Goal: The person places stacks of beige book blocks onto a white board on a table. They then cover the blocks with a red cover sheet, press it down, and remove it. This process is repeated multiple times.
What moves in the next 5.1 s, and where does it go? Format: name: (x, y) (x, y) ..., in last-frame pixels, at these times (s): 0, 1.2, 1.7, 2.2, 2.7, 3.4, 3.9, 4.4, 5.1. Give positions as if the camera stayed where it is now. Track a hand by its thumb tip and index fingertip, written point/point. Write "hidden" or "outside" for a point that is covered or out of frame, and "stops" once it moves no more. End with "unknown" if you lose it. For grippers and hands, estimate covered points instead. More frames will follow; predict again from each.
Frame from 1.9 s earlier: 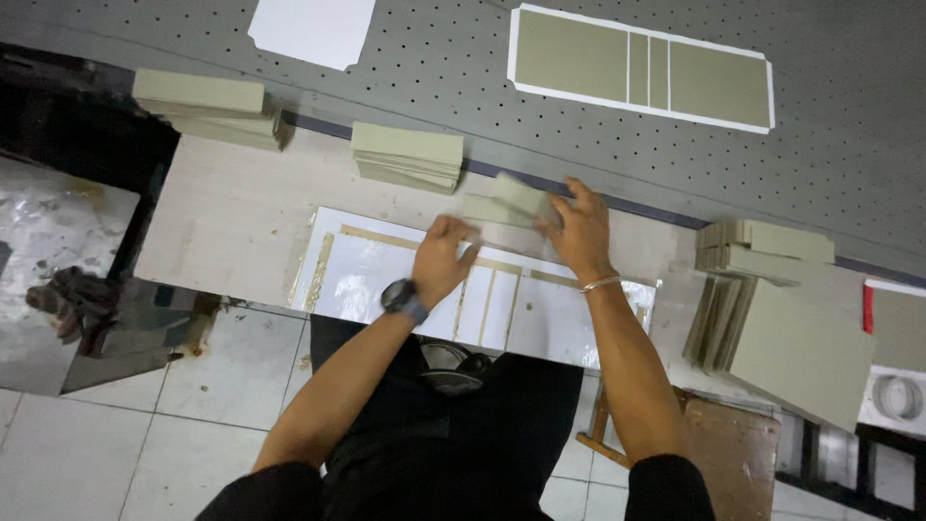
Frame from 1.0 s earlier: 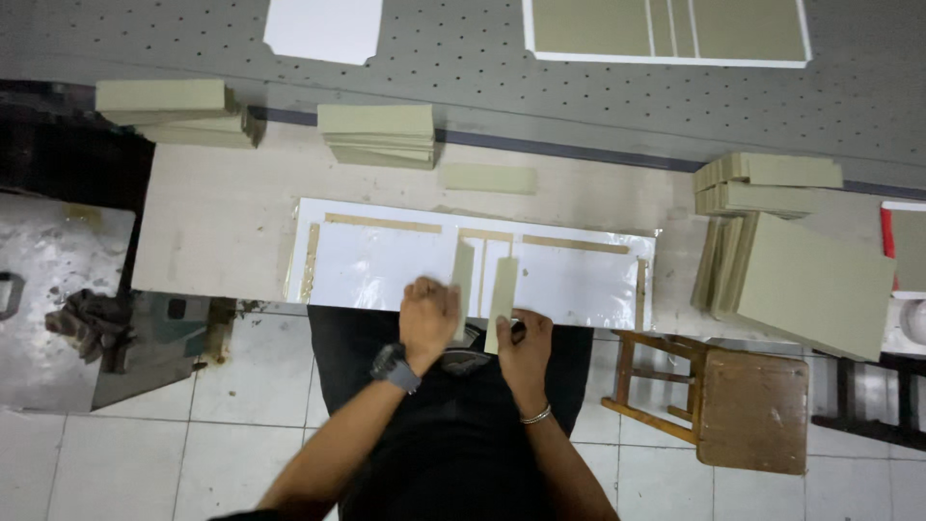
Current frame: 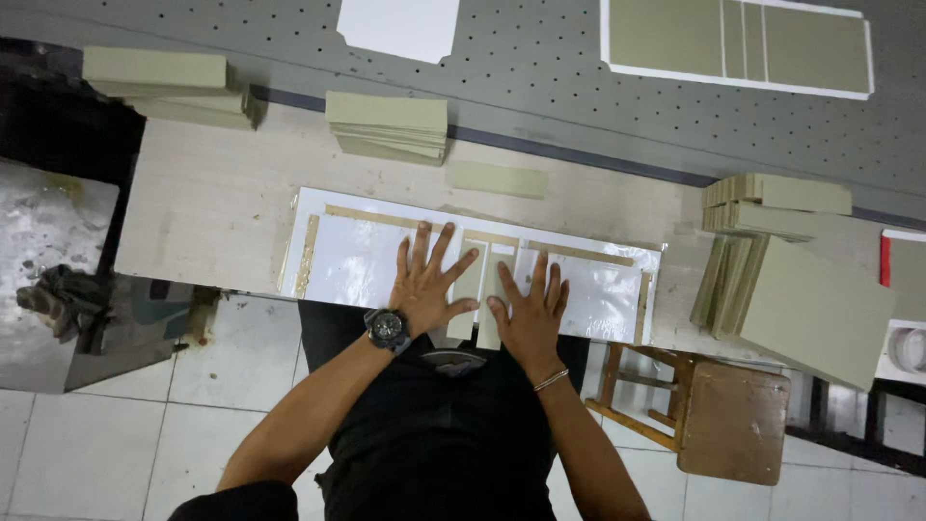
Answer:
large beige cardboard panel: (817, 311) (817, 311) (821, 312) outside (707, 432) (574, 305) stops
large beige cardboard panel: hidden hidden hidden (820, 313) outside (368, 272) (376, 275) stops
left hand: (478, 308)/(475, 251) (482, 303)/(491, 238) (649, 308)/(674, 262) (782, 350)/(807, 314) (849, 294)/(913, 254) (338, 321)/(378, 309) (348, 333)/(381, 317) (350, 322)/(383, 312) (397, 310)/(407, 290)
right hand: (490, 298)/(501, 266) (516, 284)/(540, 246) (799, 367)/(812, 329) outside (667, 463)/(670, 479) (565, 336)/(574, 350) (584, 345)/(585, 347) (427, 288)/(446, 249) (523, 271)/(535, 241)

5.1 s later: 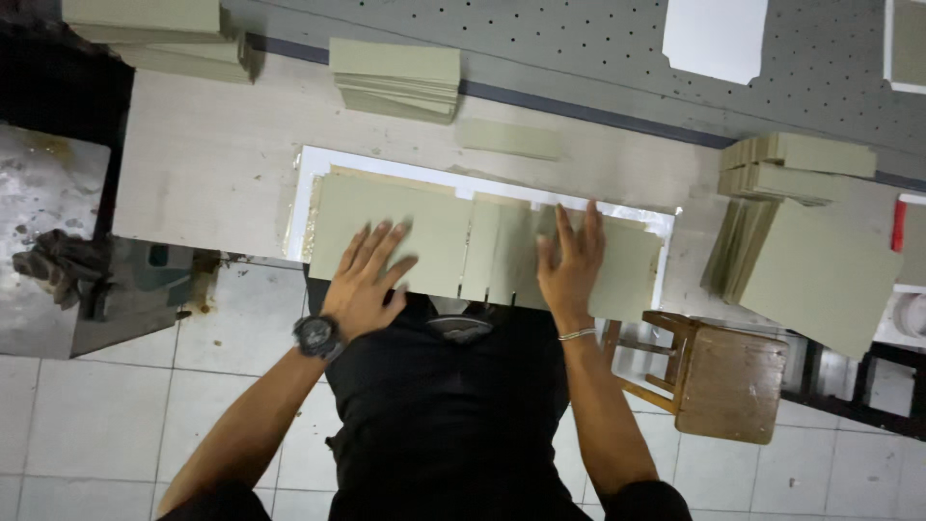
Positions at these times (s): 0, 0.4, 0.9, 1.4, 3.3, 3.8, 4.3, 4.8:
red cover sheet with white back: hidden hidden hidden hidden outside outside (566, 253) (503, 263)
left hand: (409, 276)/(419, 256) (462, 225)/(462, 202) (464, 224)/(463, 201) (453, 212)/(453, 195) (445, 217)/(437, 183) (468, 99)/(426, 89) (347, 225)/(339, 207) (329, 210)/(337, 182)
right hand: (536, 237)/(550, 206) (535, 245)/(549, 215) (534, 246)/(549, 213) (523, 187)/(555, 143) outside unknown

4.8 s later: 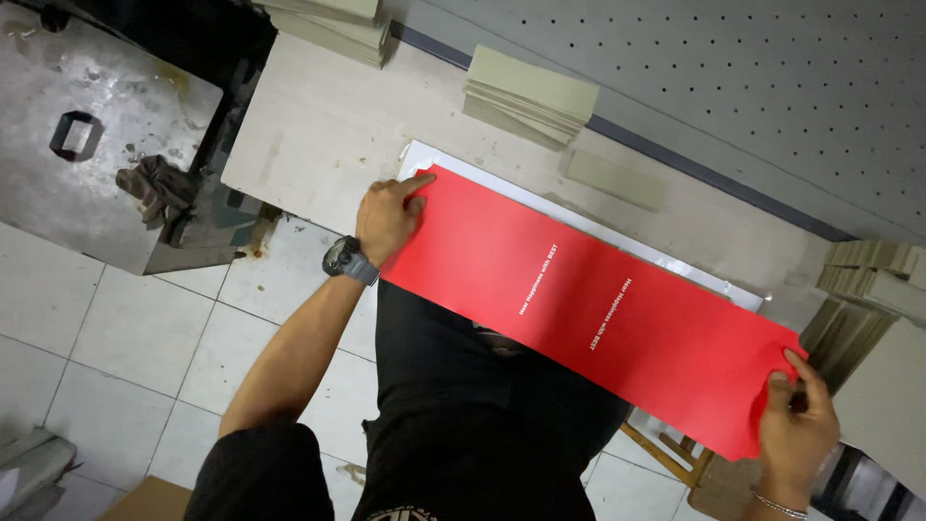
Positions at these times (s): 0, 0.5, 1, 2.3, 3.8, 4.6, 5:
red cover sheet with white back: (576, 297) (582, 291) (591, 293) (589, 301) (577, 297) (617, 299) (827, 58)
left hand: (415, 199)/(431, 174) (413, 202)/(430, 175) (413, 199)/(422, 177) (455, 208)/(433, 176) (461, 223)/(450, 183) (411, 235)/(424, 222) unknown
right hand: (780, 376)/(789, 355) (763, 366)/(771, 339) (738, 344)/(746, 317) (710, 309)/(760, 288) (522, 264)/(573, 233) (760, 381)/(770, 373) outside

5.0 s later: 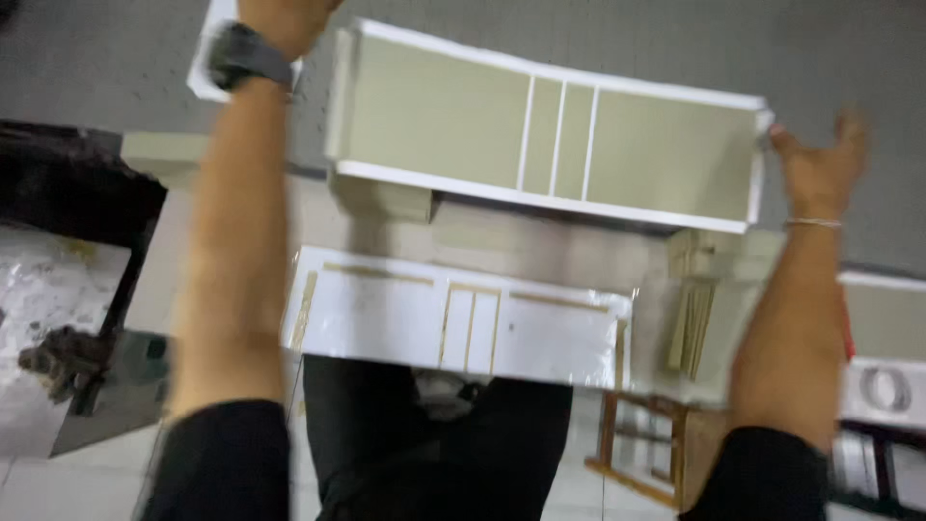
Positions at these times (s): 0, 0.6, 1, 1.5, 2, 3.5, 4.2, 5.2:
narrow beige cardboard strip: (573, 142) (646, 161) stops
narrow beige cardboard strip: (541, 136) (628, 162) stops
large beige cardboard panel: (673, 156) (631, 110) (631, 110) (631, 110) (631, 110) (631, 110) (631, 110) hidden
large beige cardboard panel: (438, 113) (597, 163) stops
red cover sheet with white back: (556, 137) (636, 160) stops
narrow beige cardboard strip: hidden (473, 244) (495, 229) (502, 346) (485, 349) (482, 346) stops
narrow beige cardboard strip: hidden hidden hidden (491, 244) (490, 246) (518, 239) (446, 304) (455, 347)
right hand: (775, 137)/(829, 116) (490, 260)/(493, 228) (514, 254)/(521, 230) (493, 374)/(513, 344) (469, 366)/(495, 345) (523, 251)/(522, 247) (611, 264)/(617, 273) (459, 350)/(463, 324)

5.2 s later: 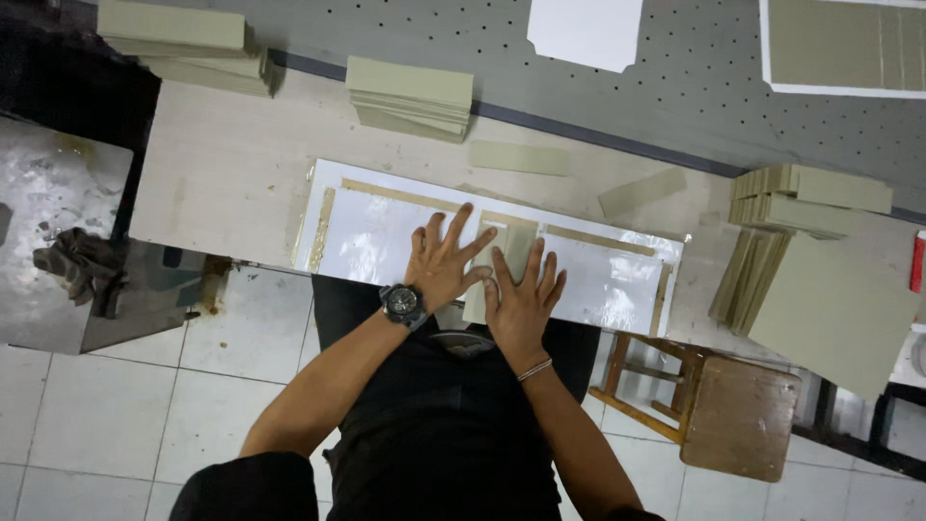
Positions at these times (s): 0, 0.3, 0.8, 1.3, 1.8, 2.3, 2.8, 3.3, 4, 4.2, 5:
large beige cardboard panel: (832, 311) (832, 311) (843, 318) (872, 340) outside (628, 331) (599, 295) (601, 289) stops
large beige cardboard panel: hidden hidden hidden hidden (906, 359) (509, 239) (397, 257) (401, 253) (398, 247) stops
left hand: (486, 270)/(494, 229) (489, 262)/(494, 222) (581, 277)/(611, 234) (792, 319)/(825, 278) (813, 332)/(828, 343) (449, 259)/(505, 263) (362, 302)/(398, 294) (371, 293)/(407, 285) (389, 299)/(413, 278) (446, 286)/(465, 256) (500, 280)/(503, 240)
right hand: (487, 279)/(494, 251) (488, 267)/(495, 240) (775, 373)/(854, 339) (900, 460)/outside outside (626, 362)/(607, 339) (583, 324)/(563, 301) (495, 301)/(498, 265) (537, 261)/(560, 225) (556, 279)/(581, 248) (546, 279)/(588, 243)

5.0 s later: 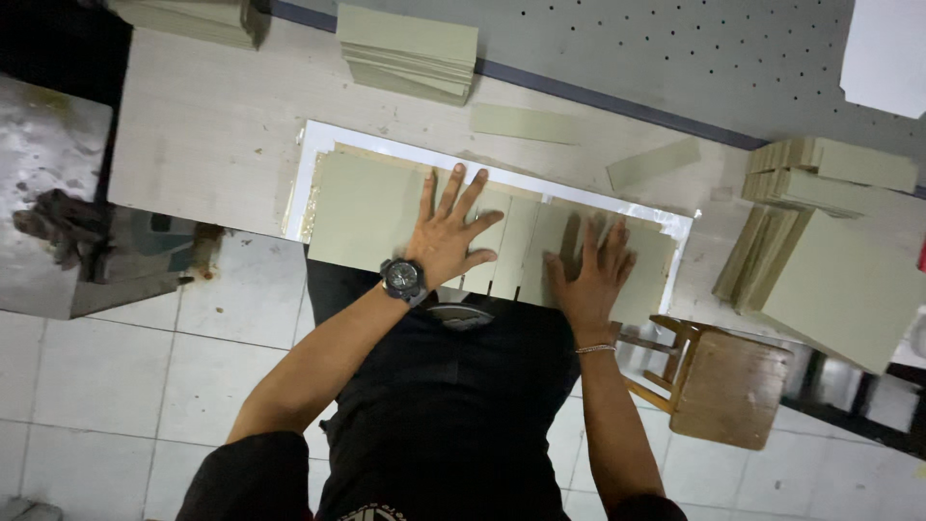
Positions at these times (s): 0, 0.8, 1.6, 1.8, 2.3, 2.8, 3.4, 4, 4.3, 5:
large beige cardboard panel: (598, 266) (571, 258) (571, 258) (571, 258) (571, 258) hidden hidden hidden hidden hidden
red cover sheet with white back: hidden outside outside outside (802, 94) (515, 259) (497, 249) (497, 248) (500, 246) (504, 242)
left hand: (497, 255)/(501, 213) (442, 178)/(425, 176) (427, 175)/(421, 168) (432, 164)/(420, 149) (522, 131)/(496, 124) (319, 198)/(325, 171) (322, 194)/(329, 159) (322, 193)/(328, 161) (323, 192)/(328, 163) (367, 188)/(336, 162)
right hand: (545, 254)/(591, 218) (452, 14)/outside outside outside unknown

